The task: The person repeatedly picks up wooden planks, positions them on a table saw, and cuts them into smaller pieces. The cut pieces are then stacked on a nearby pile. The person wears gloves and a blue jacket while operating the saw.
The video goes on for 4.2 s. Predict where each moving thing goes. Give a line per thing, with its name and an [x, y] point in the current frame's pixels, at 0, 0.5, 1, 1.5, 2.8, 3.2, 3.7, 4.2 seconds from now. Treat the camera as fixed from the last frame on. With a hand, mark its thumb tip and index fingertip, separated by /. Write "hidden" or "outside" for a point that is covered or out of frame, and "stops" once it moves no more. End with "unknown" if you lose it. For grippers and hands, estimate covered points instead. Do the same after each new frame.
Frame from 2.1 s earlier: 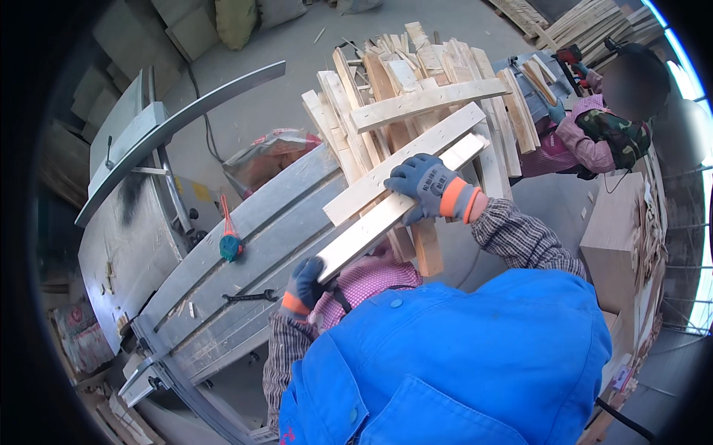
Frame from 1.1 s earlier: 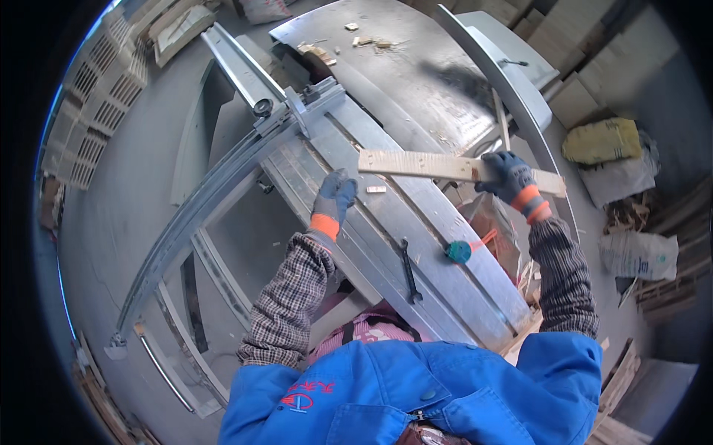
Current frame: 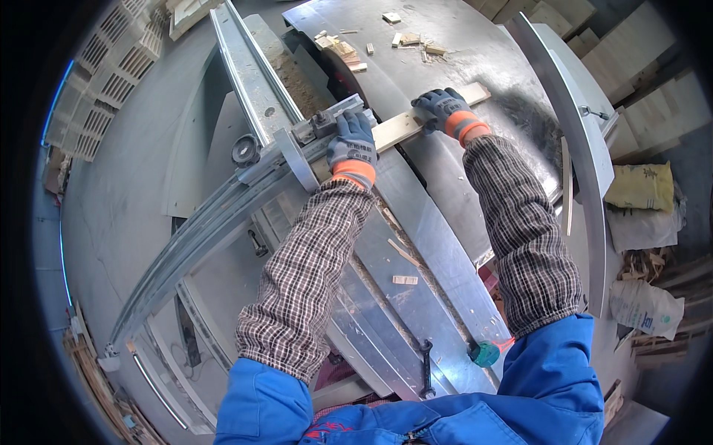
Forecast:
pale wooden plank: [403, 126] [398, 124] [404, 122] [403, 121] [483, 169] [493, 184] [401, 146] [377, 143]
short cut wooden board: hidden hidden hidden hidden [354, 149] [355, 154] [408, 235] [409, 230]
left hand: [366, 154]/[355, 114] [360, 142]/[353, 113] [363, 136]/[361, 114] [365, 146]/[359, 112] [361, 142]/[367, 118] [389, 155]/[381, 129] [445, 233]/[439, 209] [356, 150]/[355, 126]
right hand: [427, 131]/[413, 104] [425, 129]/[409, 101] [428, 127]/[412, 100] [429, 125]/[413, 98] [472, 193]/[458, 163] [483, 207]/[471, 175] [390, 168]/[383, 133] [418, 139]/[408, 109]

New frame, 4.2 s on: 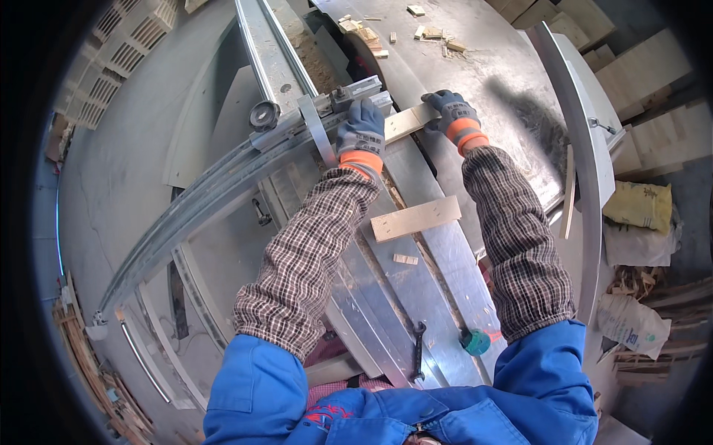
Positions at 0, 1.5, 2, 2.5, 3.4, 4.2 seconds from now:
pale wooden plank: [392, 127] [395, 117] [395, 117] [370, 125] [364, 120] [415, 193]
small wooden offcut: hidden hidden hidden [461, 136] [509, 308] hidden
metal sliding saw table with fence: [401, 261] [402, 256] [401, 254] [400, 251] [409, 281] [462, 329]
left hand: [372, 131]/[374, 108] [381, 131]/[377, 103] [382, 128]/[376, 101] [374, 124]/[378, 100] [366, 133]/[356, 109] [407, 230]/[410, 170]
right hand: [432, 129]/[426, 99] [428, 121]/[419, 93] [426, 120]/[419, 93] [459, 148]/[470, 148] [517, 317]/[527, 317] [524, 342]/[529, 333]

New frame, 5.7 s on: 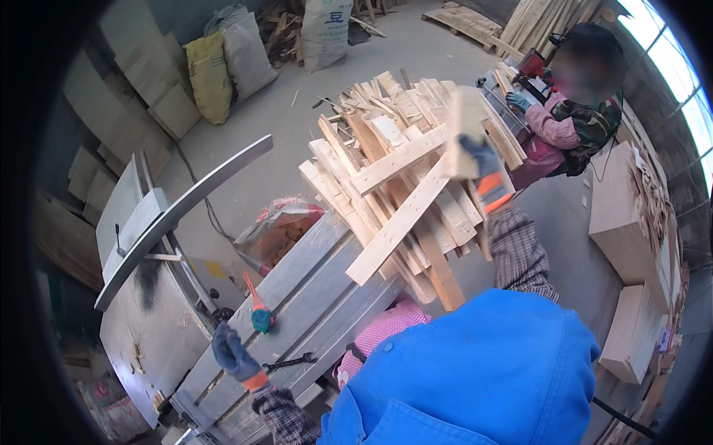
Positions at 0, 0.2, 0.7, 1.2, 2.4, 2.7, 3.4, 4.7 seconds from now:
pale wooden plank: [466, 133] [516, 139] [486, 141] [489, 142] [491, 145] [491, 145] [491, 145] hidden
short cut wooden board: [466, 133] [516, 140] [486, 142] [488, 143] hidden hidden hidden hidden
left hand: [229, 336]/[223, 327] [217, 348]/[214, 342] [202, 359]/[200, 354] [230, 388]/[227, 384] [239, 375]/[237, 371] [239, 384]/[237, 380] [244, 384]/[243, 380] [259, 385]/[258, 381]
right hand: [454, 140]/[456, 134] [510, 135]/[518, 137] [482, 140]/[492, 142] [483, 128]/[494, 125] [518, 109]/[512, 105] [503, 111]/[503, 113] [483, 103]/[481, 109] [472, 138]/[473, 131]

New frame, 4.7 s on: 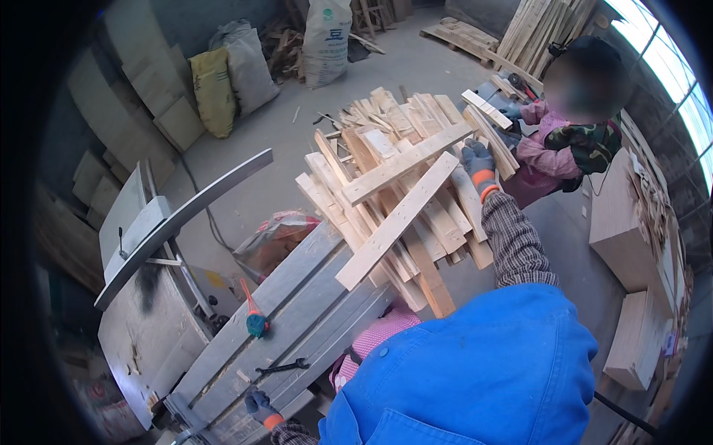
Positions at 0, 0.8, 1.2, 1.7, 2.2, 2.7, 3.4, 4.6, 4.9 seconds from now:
pale wooden plank: [410, 160] [410, 160] [410, 160] [405, 163] [406, 161] [392, 148] [205, 284] [177, 369] [177, 368]
metal sliding saw table with fence: [263, 334] [263, 334] [263, 334] [263, 334] [263, 334] [263, 334] [263, 334] [271, 369] [264, 370]
left hand: [253, 392]/[252, 387] [254, 393]/[254, 389] [256, 396]/[256, 393] [255, 395]/[255, 392] [263, 405]/[262, 401] [269, 419]/[266, 416] [247, 400]/[245, 397] [194, 394]/[179, 407] [193, 396]/[177, 408]
right hand: [462, 146]/[463, 139] [470, 123]/[472, 122] [446, 129]/[448, 123] [445, 128]/[447, 120] [434, 158]/[428, 136] [408, 154]/[394, 132] [216, 280]/[194, 278] [173, 363]/[158, 369] [171, 361]/[159, 369]

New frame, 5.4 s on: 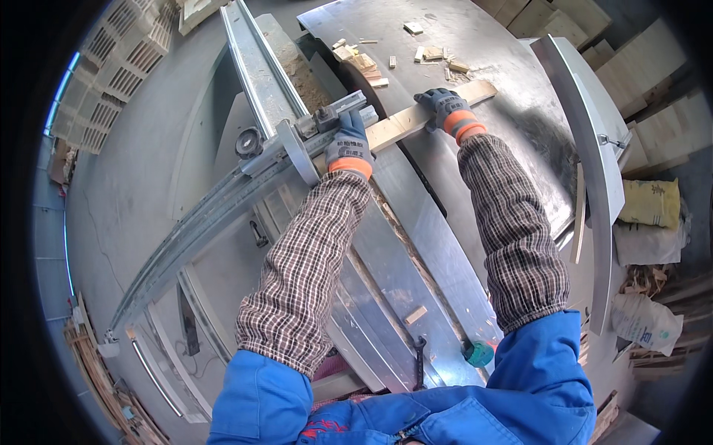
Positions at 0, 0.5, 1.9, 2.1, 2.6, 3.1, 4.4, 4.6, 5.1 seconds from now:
pale wooden plank: [405, 122] [405, 119] [480, 139] [407, 138] [389, 134] [383, 131] [385, 123] [358, 137] [349, 136]
short cut wooden board: hidden hidden [380, 183] [402, 203] [401, 215] stops
small wooden offcut: hidden hidden hidden hidden hidden hidden hidden [438, 123] [533, 245]
left hand: [370, 154]/[350, 112] [370, 155]/[349, 111] [420, 187]/[409, 157] [430, 209]/[411, 182] [379, 161]/[355, 121] [369, 155]/[346, 114] [365, 147]/[345, 103] [366, 150]/[347, 106] [355, 150]/[339, 107]
right hand: [432, 128]/[416, 97] [432, 123]/[417, 95] [466, 158]/[457, 126] [388, 160]/[381, 131] [423, 139]/[420, 107] [420, 130]/[410, 98] [425, 125]/[421, 96] [441, 141]/[456, 124] [538, 255]/[528, 255]

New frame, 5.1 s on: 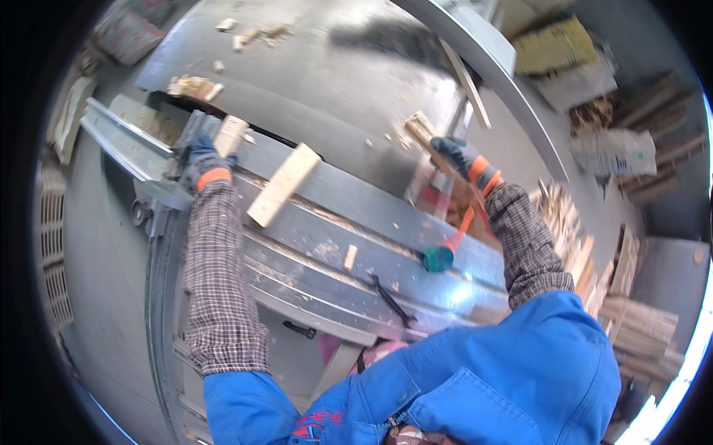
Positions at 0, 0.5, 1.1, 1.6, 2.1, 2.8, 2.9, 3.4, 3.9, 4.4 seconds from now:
pale wooden plank: [221, 150] [227, 138] [280, 173] [313, 208] [436, 310] [577, 342] [591, 351] [575, 351] hidden hidden
pale wooden plank: hidden hidden hidden hidden [566, 361] [566, 361] [566, 361] [566, 361] [559, 357] [631, 336]
short cut wooden board: [284, 185] [284, 185] [298, 181] [336, 214] [471, 304] [580, 345] [592, 352] [575, 351] hidden hidden
small wooden offcut: [426, 136] [483, 204] hidden hidden hidden hidden hidden hidden hidden hidden
metal sliding saw table with fence: [329, 239] [329, 240] [351, 233] stops
left hand: [232, 158]/[200, 134] [231, 149]/[215, 121] [297, 201]/[270, 154] [339, 231]/[304, 194] [432, 304]/[428, 272] [498, 323]/[508, 299] [477, 308]/[485, 290] [356, 253]/[354, 235] [341, 319]/[336, 304] [443, 328]/[428, 295]
right hand: [434, 141]/[429, 147] [487, 204]/[493, 205] [502, 216]/[501, 213] [472, 244]/[467, 232] [470, 309]/[464, 276] [583, 351]/[577, 331] [597, 357]/[594, 339] [585, 345]/[587, 351] [541, 352]/[552, 332] [626, 312]/[617, 271]

